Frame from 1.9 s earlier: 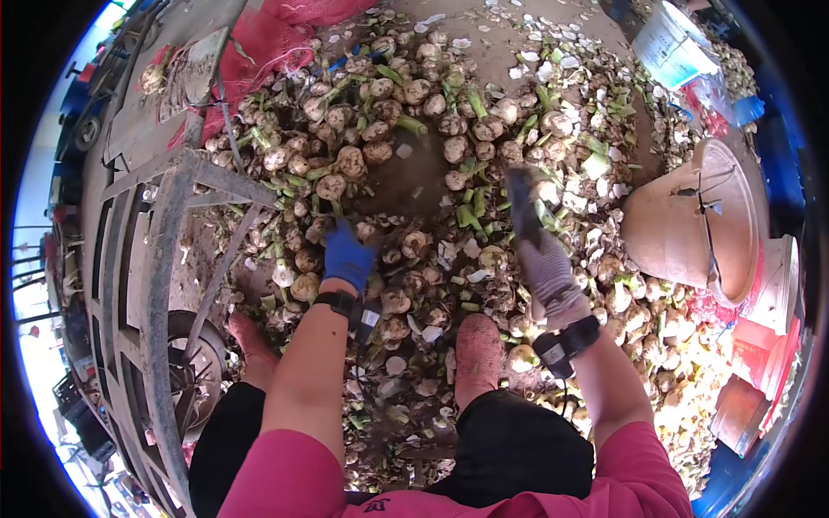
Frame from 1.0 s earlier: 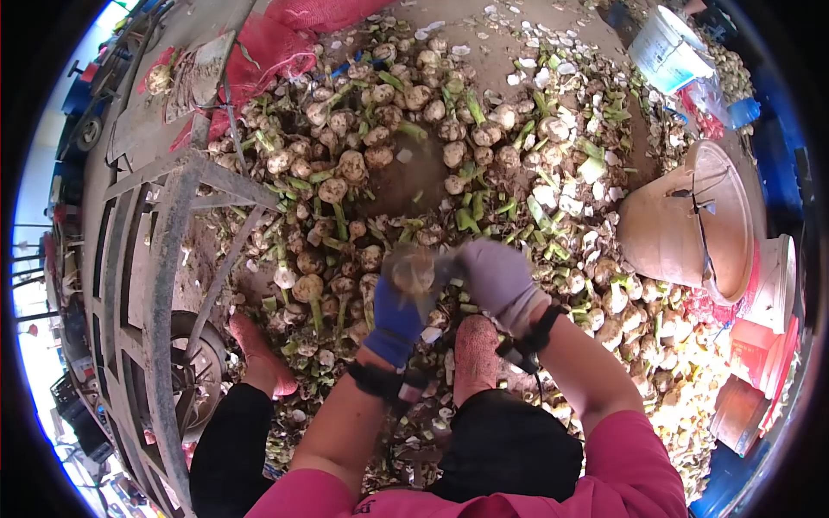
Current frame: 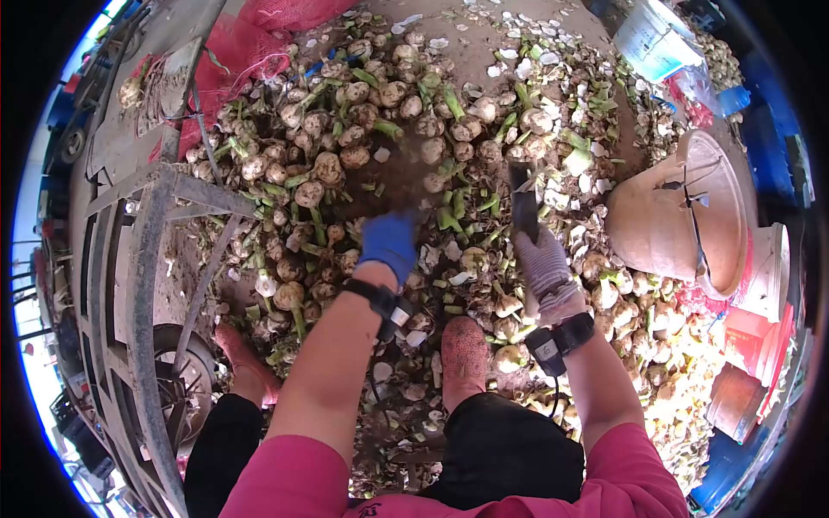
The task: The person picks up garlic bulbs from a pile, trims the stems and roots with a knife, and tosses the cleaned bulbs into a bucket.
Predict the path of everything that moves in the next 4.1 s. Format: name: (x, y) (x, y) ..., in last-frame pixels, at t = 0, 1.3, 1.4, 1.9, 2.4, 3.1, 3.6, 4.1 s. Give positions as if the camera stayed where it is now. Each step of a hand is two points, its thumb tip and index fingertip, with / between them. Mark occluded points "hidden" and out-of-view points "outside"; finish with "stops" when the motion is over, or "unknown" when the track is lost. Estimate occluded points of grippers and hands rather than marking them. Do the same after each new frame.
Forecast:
broad-bladed knife: (525, 203) (465, 250) (451, 246) (476, 246) (445, 232) (432, 263) (454, 207) (511, 205)
small bulb with roots: hidden hidden hidden hidden (404, 265) (401, 287) (414, 288) (503, 317)
left hand: (426, 241)/(425, 211) (442, 332)/(438, 311) (444, 331)/(440, 315) (424, 304)/(424, 291) (404, 269)/(400, 242) (417, 277)/(406, 257) (432, 303)/(410, 263) (476, 338)/(473, 301)
right hand: (515, 234)/(516, 231) (457, 297)/(453, 284) (451, 293)/(449, 278) (488, 278)/(486, 277) (446, 264)/(448, 262) (453, 278)/(454, 269) (455, 251)/(453, 237) (512, 240)/(513, 232)

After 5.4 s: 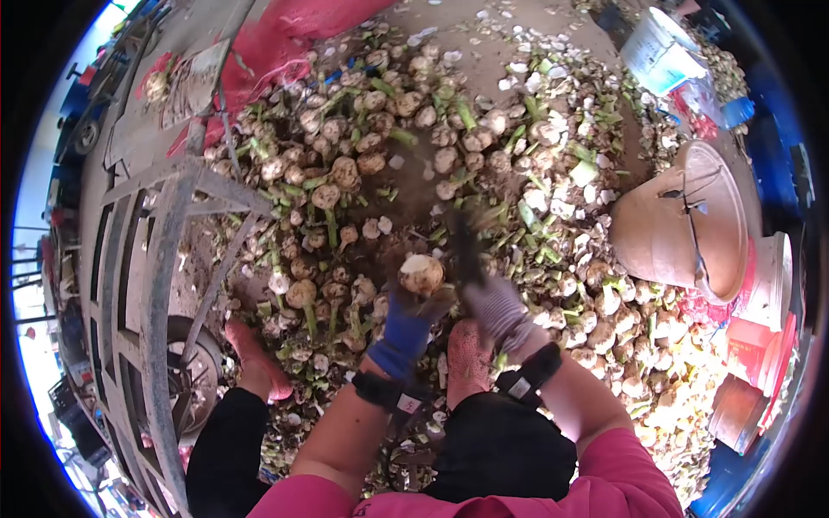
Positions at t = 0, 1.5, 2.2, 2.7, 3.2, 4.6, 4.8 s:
broad-bladed knife: (466, 249) (477, 261) (431, 224) (548, 215) (464, 229) (396, 317) (389, 321)
tan bulb with stalk: hidden hidden hidden hidden (435, 280) (421, 292) (419, 294)
left hand: (436, 294)/(422, 268) (419, 274)/(414, 257) (443, 294)/(447, 275) (476, 232)/(477, 207) (433, 264)/(436, 257) (431, 308)/(426, 296) (427, 308)/(427, 295)
right hand: (468, 284)/(467, 282) (485, 282)/(485, 282) (453, 258)/(451, 256) (544, 247)/(547, 245) (466, 265)/(471, 253) (449, 320)/(441, 301) (446, 321)/(437, 302)

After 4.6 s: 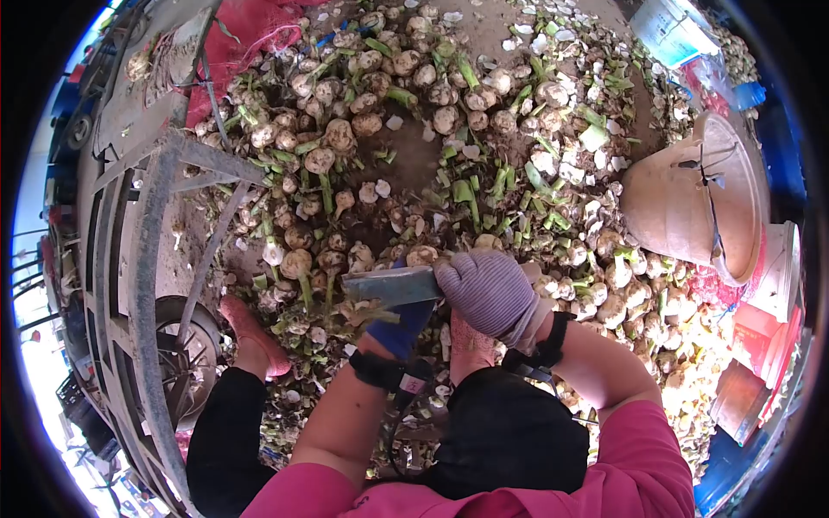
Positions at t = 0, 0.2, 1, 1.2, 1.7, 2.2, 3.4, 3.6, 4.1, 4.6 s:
broad-bladed knife: (394, 286) (386, 290) (411, 199) (462, 184) (505, 166) (436, 195) (445, 225) (426, 201) (372, 264) (503, 196)
large tan bulb: hidden hidden (366, 256) (381, 230) (389, 263) (426, 312) hidden hidden hidden hidden
whitish bulb with stalk: (273, 254) (273, 254) (273, 254) (273, 254) (273, 254) (273, 254) (350, 245) (426, 240) (402, 234) (402, 301)
left hand: (433, 276)/(428, 263) (428, 275)/(428, 262) (384, 269)/(351, 225) (417, 249)/(386, 214) (405, 253)/(403, 231) (413, 288)/(415, 260) (375, 244)/(369, 237) (404, 278)/(395, 250) (418, 256)/(409, 235) (392, 275)/(397, 259)
right hand: (451, 289)/(443, 267) (448, 290)/(439, 269) (419, 228)/(422, 227) (465, 198)/(466, 190) (495, 194)/(496, 197) (448, 232)/(446, 224) (452, 248)/(460, 248) (438, 225)/(431, 248) (442, 260)/(443, 245) (496, 224)/(494, 219)

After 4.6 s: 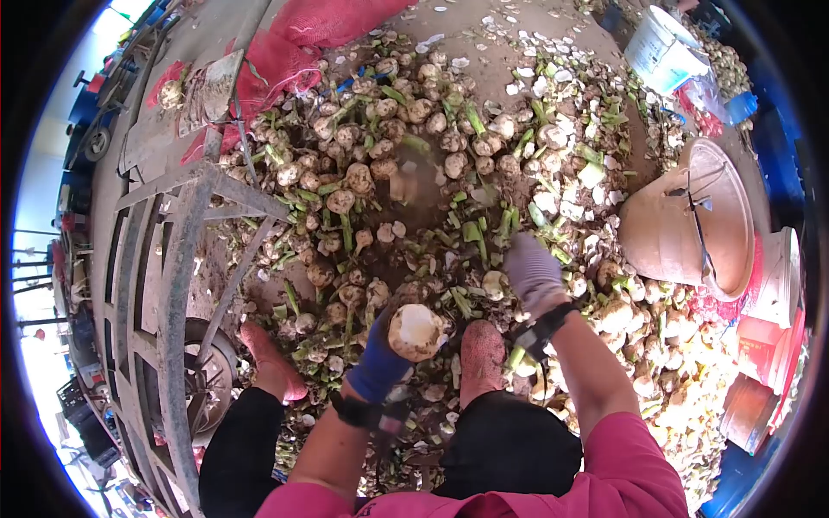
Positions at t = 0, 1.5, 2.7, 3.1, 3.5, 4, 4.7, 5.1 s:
broad-bladed knife: (508, 236) (489, 222) (463, 249) (464, 264) (442, 239) (385, 314) (428, 246) (442, 247)
bulb with green stalk: hidden hidden (307, 303) (370, 282) (432, 291) (409, 285) hidden hidden
left hand: (408, 308)/(412, 293) (441, 302)/(418, 271) (317, 306)/(298, 301) (391, 287)/(377, 265) (447, 325)/(448, 290) (427, 299)/(420, 288) (386, 308)/(372, 289) (392, 302)/(369, 281)
right hand: (501, 262)/(500, 257) (484, 259)/(490, 255) (472, 273)/(473, 267) (477, 288)/(480, 286) (444, 277)/(439, 274) (444, 297)/(442, 287) (443, 277)/(450, 275) (446, 272)/(454, 271)

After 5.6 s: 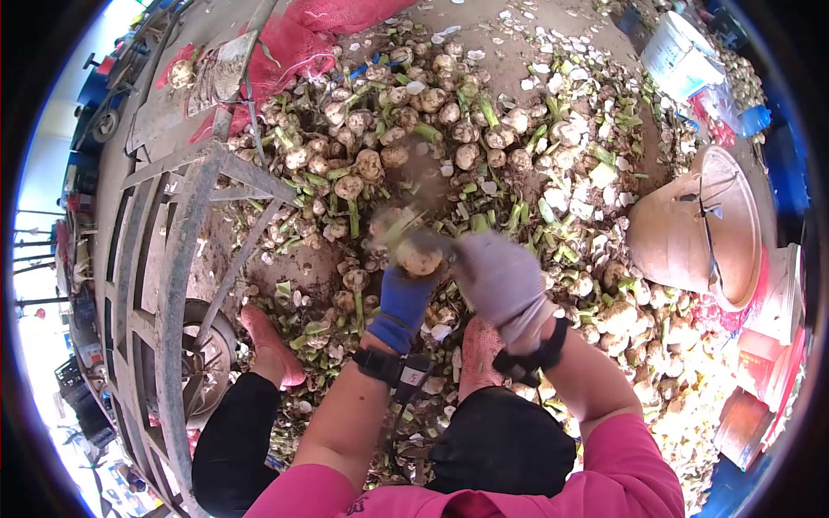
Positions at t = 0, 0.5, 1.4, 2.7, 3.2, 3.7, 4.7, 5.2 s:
broad-bladed knife: (431, 242) (474, 240) (487, 238) (502, 230) (437, 182) (554, 190) (457, 231) (481, 162)
bulb with green stalk: hidden hidden hidden (402, 267) (382, 255) hidden hidden hidden
large muddy bulb: (368, 164) (368, 164) (368, 164) (368, 164) (368, 164) (379, 192) (410, 267) (397, 245)
left hand: (433, 269)/(429, 252) (451, 285)/(430, 258) (442, 303)/(444, 289) (435, 274)/(425, 255) (396, 269)/(392, 247) (400, 186)/(393, 150) (434, 272)/(424, 250) (419, 269)/(392, 237)
right hand: (463, 264)/(466, 253) (480, 274)/(481, 266) (500, 268)/(499, 262) (497, 248)/(496, 242) (464, 244)/(461, 233) (549, 224)/(546, 217) (488, 235)/(489, 230) (473, 217)/(468, 210)

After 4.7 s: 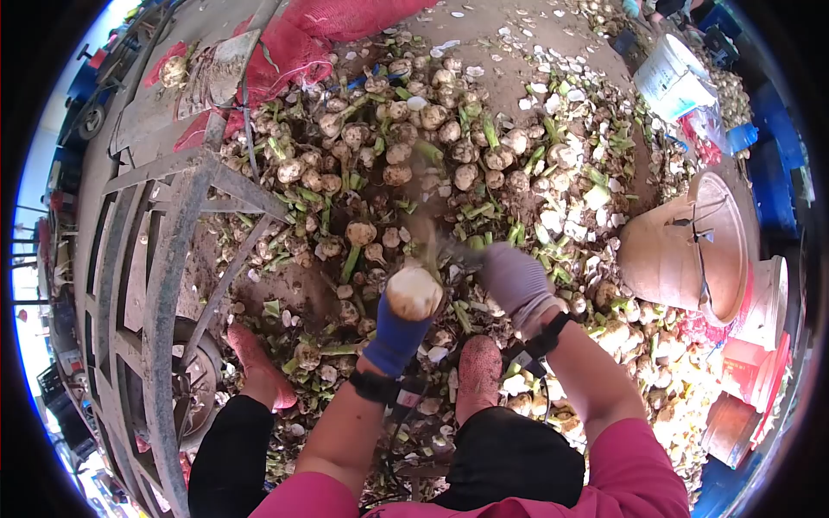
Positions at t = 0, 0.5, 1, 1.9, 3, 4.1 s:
broad-bladed knife: (460, 255) (495, 189) (585, 197) (458, 270) (540, 217) (510, 244)
large muddy bulb: (413, 293) (404, 273) hidden hidden hidden hidden
round bulb with long stalk: (360, 233) (360, 233) (360, 233) (418, 292) (528, 369) hidden
left hand: (438, 298)/(428, 275) (427, 296)/(397, 262) (433, 248)/(416, 207) (421, 296)/(421, 283) (492, 346)/(500, 317) (445, 286)/(425, 264)
right hand: (491, 259)/(492, 255) (485, 246)/(478, 237) (567, 238)/(563, 236) (491, 269)/(489, 265) (538, 261)/(536, 254) (503, 274)/(505, 269)

